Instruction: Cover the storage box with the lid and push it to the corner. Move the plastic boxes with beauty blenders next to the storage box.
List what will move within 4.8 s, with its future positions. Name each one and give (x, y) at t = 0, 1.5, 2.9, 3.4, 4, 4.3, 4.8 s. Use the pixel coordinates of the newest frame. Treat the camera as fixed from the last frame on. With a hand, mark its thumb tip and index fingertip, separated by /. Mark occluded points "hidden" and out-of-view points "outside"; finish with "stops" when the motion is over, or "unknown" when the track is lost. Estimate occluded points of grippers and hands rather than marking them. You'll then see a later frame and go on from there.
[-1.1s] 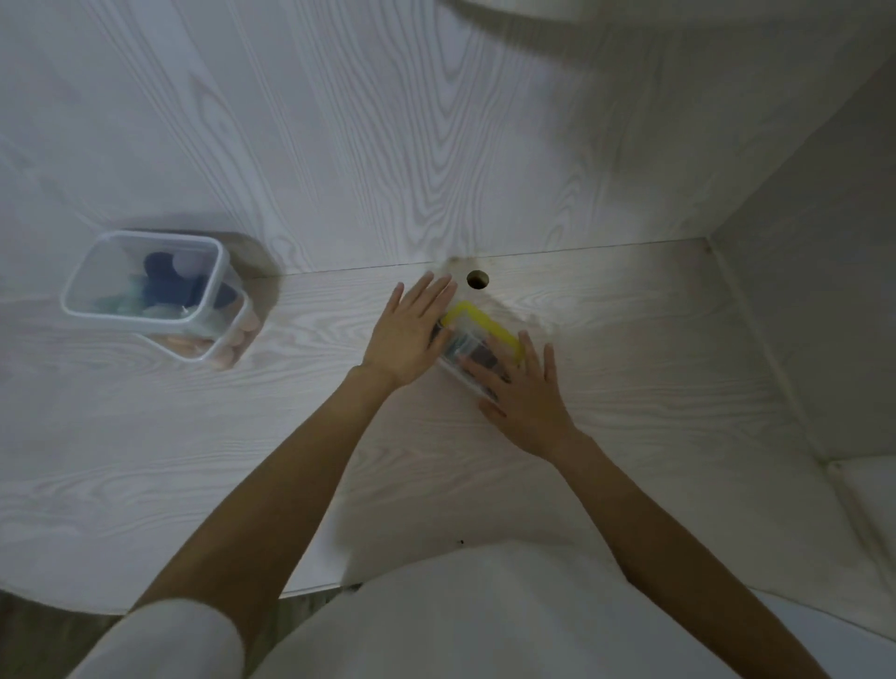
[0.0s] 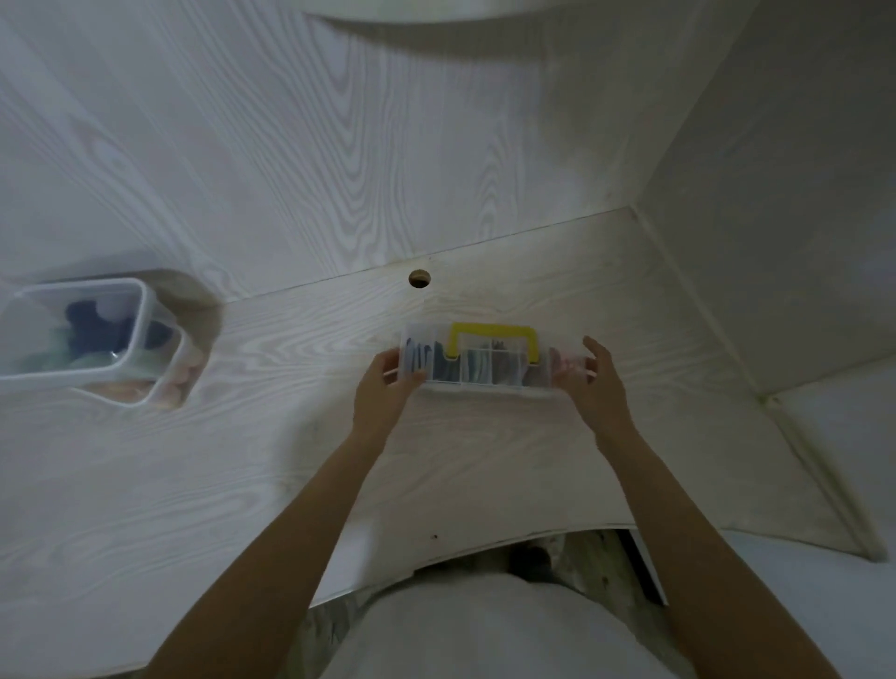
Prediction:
clear storage box with yellow handle: (490, 358) (635, 232) hidden hidden (657, 244) stops
stacked plastic boxes of beauty blenders: (95, 340) (95, 340) (178, 340) (243, 361) (484, 322) (536, 290) (546, 229)
left hand: (423, 368)/(407, 352) (611, 281)/(600, 269) (8, 346)/(38, 343) (79, 390)/(67, 361) (435, 329)/(415, 309) (521, 296)/(493, 281) (554, 228)/(523, 225)
right hand: (554, 369)/(583, 341) (656, 296)/(657, 279) (124, 352)/(150, 301) (211, 354)/(242, 339) (542, 312)/(532, 309) (596, 308)/(618, 263) (615, 270)/(615, 217)

